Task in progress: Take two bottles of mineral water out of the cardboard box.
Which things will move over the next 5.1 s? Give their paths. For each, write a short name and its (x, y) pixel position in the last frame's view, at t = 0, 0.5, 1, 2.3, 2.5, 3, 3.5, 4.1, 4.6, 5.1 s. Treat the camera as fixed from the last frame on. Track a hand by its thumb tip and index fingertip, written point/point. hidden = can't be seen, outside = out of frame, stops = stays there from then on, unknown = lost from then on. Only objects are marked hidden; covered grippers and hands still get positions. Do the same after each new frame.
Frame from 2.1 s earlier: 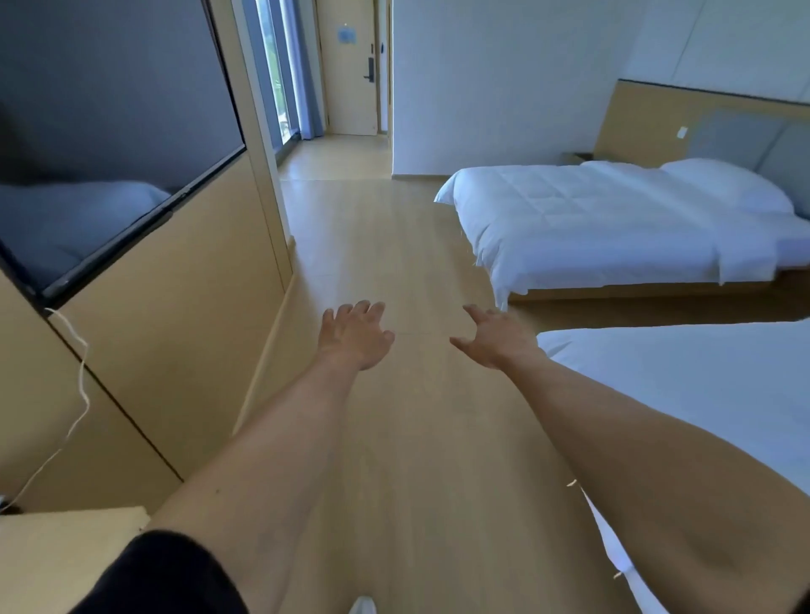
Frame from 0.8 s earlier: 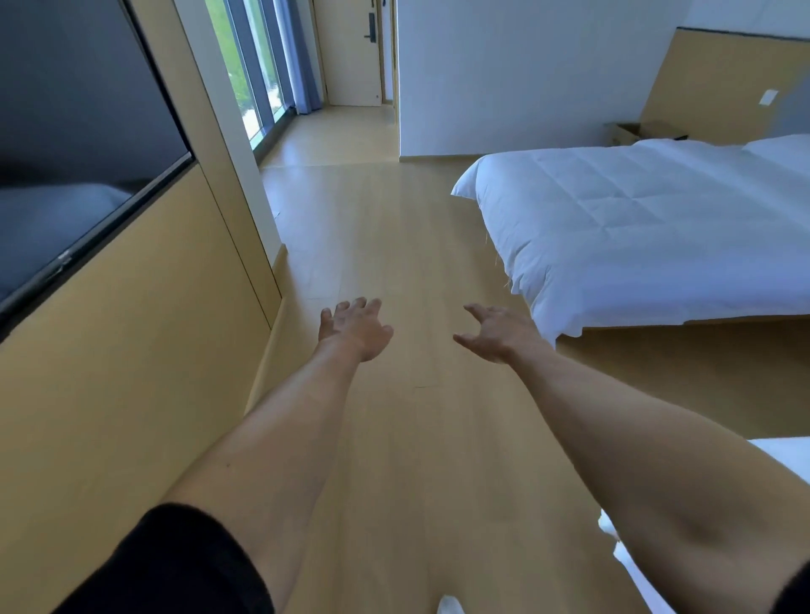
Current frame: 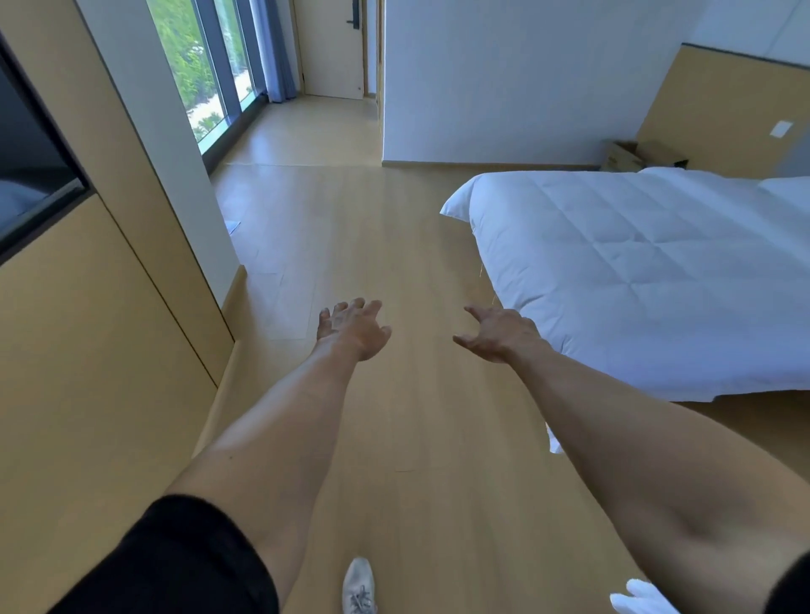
left hand: (387, 324)/(377, 302) (380, 235)/(375, 225) (393, 180)/(386, 174) (387, 114)/(385, 111) (393, 108)/(390, 104) (417, 100)/(415, 97) (432, 96)/(433, 94) (438, 87)/(441, 86) (459, 82)/(462, 81) (492, 81)/(496, 81)
right hand: (456, 333)/(467, 305) (423, 238)/(435, 225) (427, 187)/(435, 179) (405, 118)/(412, 114) (406, 114)/(413, 108) (424, 102)/(431, 98) (440, 101)/(449, 98) (445, 90)/(454, 89) (465, 87)/(474, 87) (495, 86)/(505, 87)

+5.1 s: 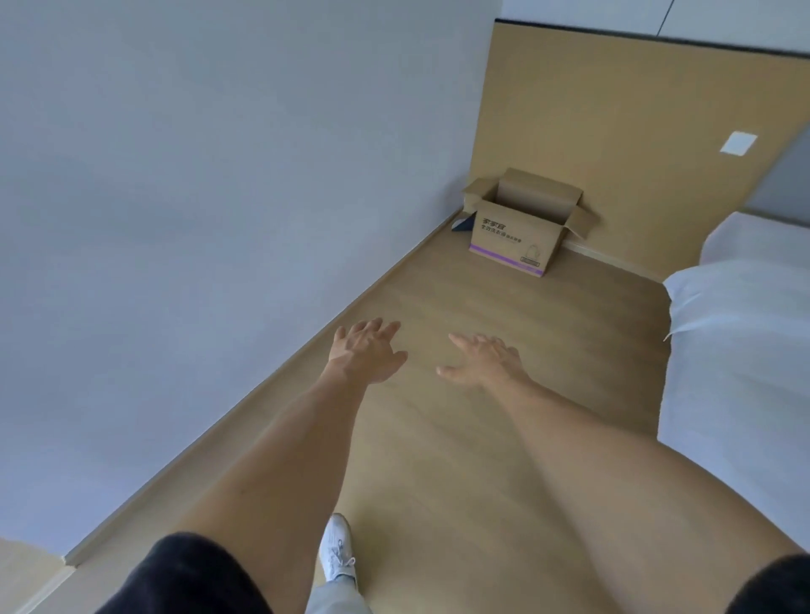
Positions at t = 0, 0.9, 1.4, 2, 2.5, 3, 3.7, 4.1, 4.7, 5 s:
left hand: (404, 348)/(396, 319) (428, 214)/(432, 201) (463, 168)/(462, 163) (505, 147)/(508, 144) (517, 133)/(519, 130) (534, 138)/(534, 136) (541, 176)/(541, 176) (534, 220)/(538, 220) (532, 246)/(539, 248) (522, 241)/(529, 242)
right hand: (438, 367)/(453, 334) (451, 223)/(471, 212) (486, 181)/(503, 174) (524, 157)/(537, 159) (533, 137)/(544, 137) (549, 142)/(559, 144) (557, 182)/(560, 183) (554, 210)/(554, 208) (550, 234)/(548, 231) (548, 238)/(545, 238)

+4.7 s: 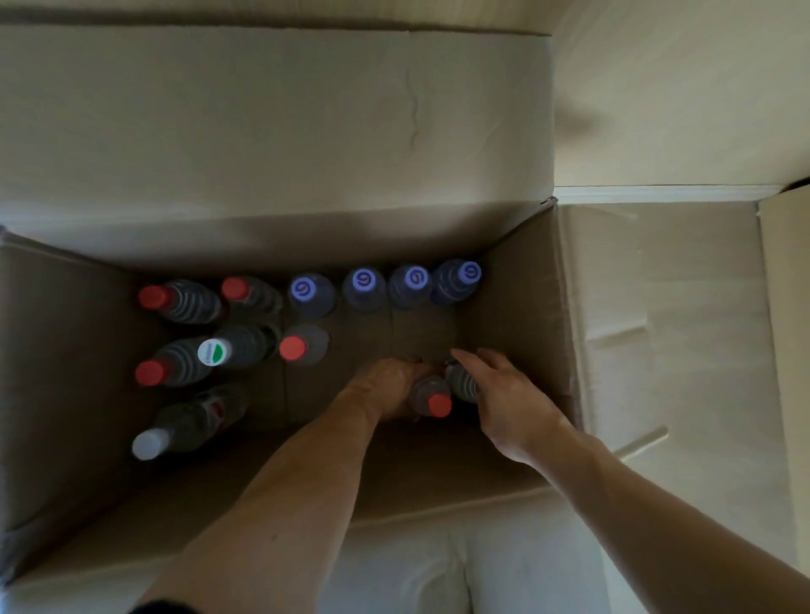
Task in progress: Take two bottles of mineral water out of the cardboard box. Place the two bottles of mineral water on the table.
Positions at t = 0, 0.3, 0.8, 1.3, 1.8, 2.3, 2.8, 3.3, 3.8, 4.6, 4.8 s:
red-capped water bottle with red label: (430, 396) (384, 386) (355, 385) (360, 379) (362, 376) (336, 377) hidden hidden hidden hidden hidden
red-capped water bottle with red label: (466, 382) (458, 380) (432, 363) (430, 365) (419, 373) (434, 346) (482, 274) hidden hidden hidden hidden
left hand: (421, 416)/(436, 372) (374, 404)/(390, 357) (349, 404)/(360, 351) (359, 400)/(360, 346) (386, 392)/(370, 353) (375, 312)/(371, 304) (366, 274)/(325, 195) unknown
right hand: (482, 401)/(452, 342) (473, 396)/(450, 356) (443, 371)/(437, 361) (425, 401)/(426, 344) (420, 384)/(415, 344) (426, 282)/(405, 294) (490, 206)/(429, 177) unknown

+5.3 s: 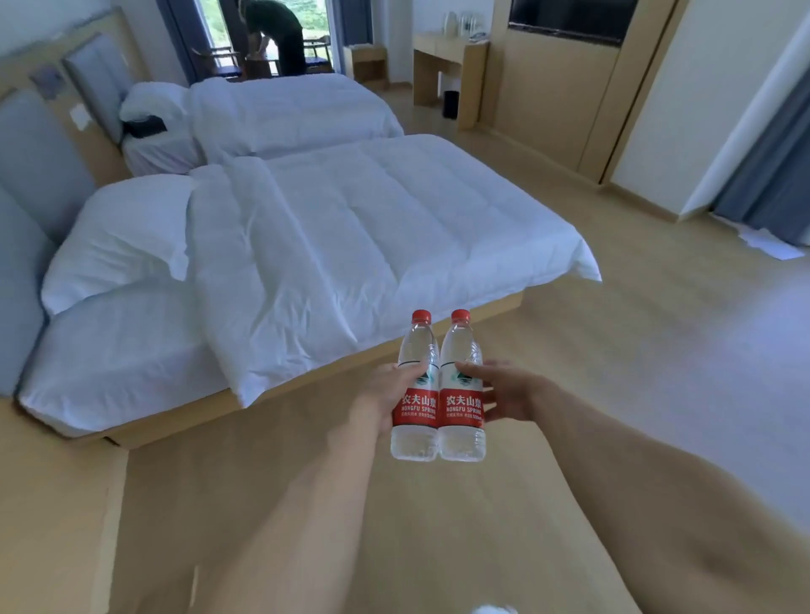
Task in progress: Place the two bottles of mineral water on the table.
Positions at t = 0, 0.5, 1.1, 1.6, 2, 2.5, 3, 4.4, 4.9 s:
red-capped water bottle with red label: (416, 387) (587, 352) (678, 289) (669, 228) (688, 209) (721, 179) (705, 151) (627, 95) (572, 85)
red-capped water bottle with red label: (462, 387) (634, 362) (721, 304) (703, 239) (718, 220) (750, 185) (730, 153) (641, 95) (582, 85)
left hand: (431, 371)/(430, 378) (608, 341)/(589, 342) (698, 277)/(682, 280) (692, 215)/(678, 223) (710, 198)/(694, 204) (739, 169)/(722, 174) (716, 143)/(704, 145) (634, 87)/(622, 91) (578, 77)/(567, 82)
right hand: (452, 370)/(454, 379) (629, 342)/(624, 351) (718, 286)/(716, 296) (704, 224)/(701, 237) (720, 207)/(714, 220) (748, 171)/(743, 185) (727, 144)/(726, 148) (639, 88)/(635, 93) (581, 79)/(577, 84)

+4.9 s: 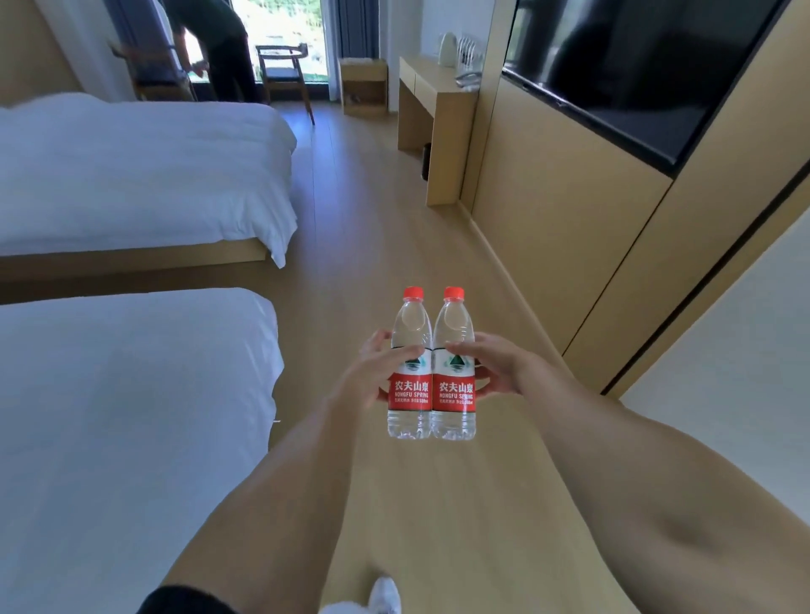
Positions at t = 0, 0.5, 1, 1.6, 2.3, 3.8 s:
red-capped water bottle with red label: (410, 366) (383, 271) (377, 196) (367, 152) (359, 117) (349, 75)
red-capped water bottle with red label: (453, 366) (416, 270) (402, 196) (387, 156) (375, 117) (360, 76)
left hand: (426, 352)/(408, 339) (393, 259)/(379, 257) (385, 186)/(373, 186) (374, 143)/(366, 143) (364, 109)/(357, 108) (353, 70)/(350, 70)
right hand: (445, 350)/(445, 350) (407, 256)/(411, 262) (395, 182)/(398, 191) (381, 145)/(385, 153) (370, 109)/(374, 114) (357, 69)/(361, 75)

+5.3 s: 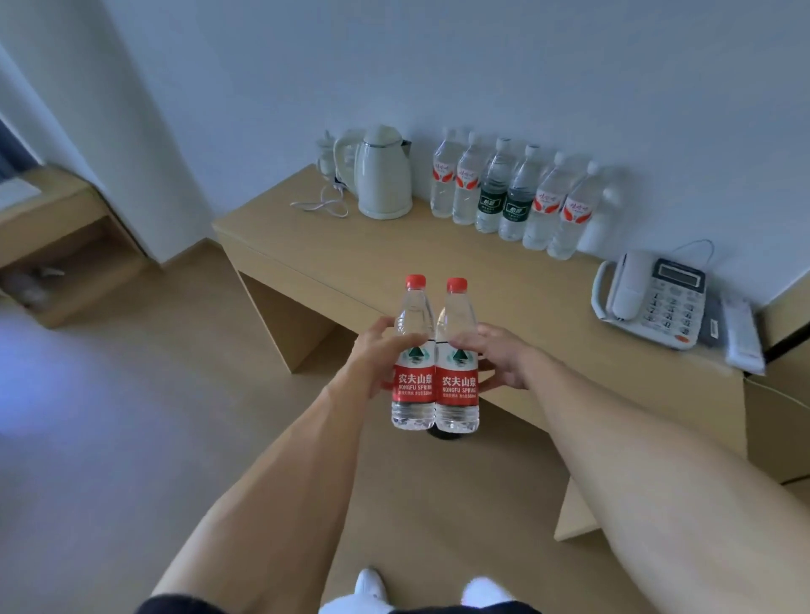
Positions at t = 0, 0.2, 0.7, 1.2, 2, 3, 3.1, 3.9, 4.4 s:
red-capped water bottle with red label: (413, 356) (386, 321) (396, 227) (420, 197) (419, 189) (420, 185) (423, 182) (432, 178) (431, 176)
red-capped water bottle with red label: (456, 358) (428, 327) (430, 235) (450, 203) (446, 199) (444, 193) (445, 194) (454, 193) (454, 183)
left hand: (428, 339)/(409, 326) (399, 306)/(385, 294) (405, 218)/(397, 203) (421, 201)/(422, 180) (416, 200)/(421, 174) (418, 188)/(427, 164) (420, 186)/(430, 160) (428, 181)/(437, 154) (435, 173)/(433, 154)
right hand: (446, 342)/(453, 341) (415, 310)/(426, 310) (420, 220)/(434, 218) (439, 199)/(456, 188) (434, 208)/(455, 190) (438, 193)/(459, 173) (440, 192)/(460, 173) (449, 191)/(470, 173) (449, 182)/(467, 167)

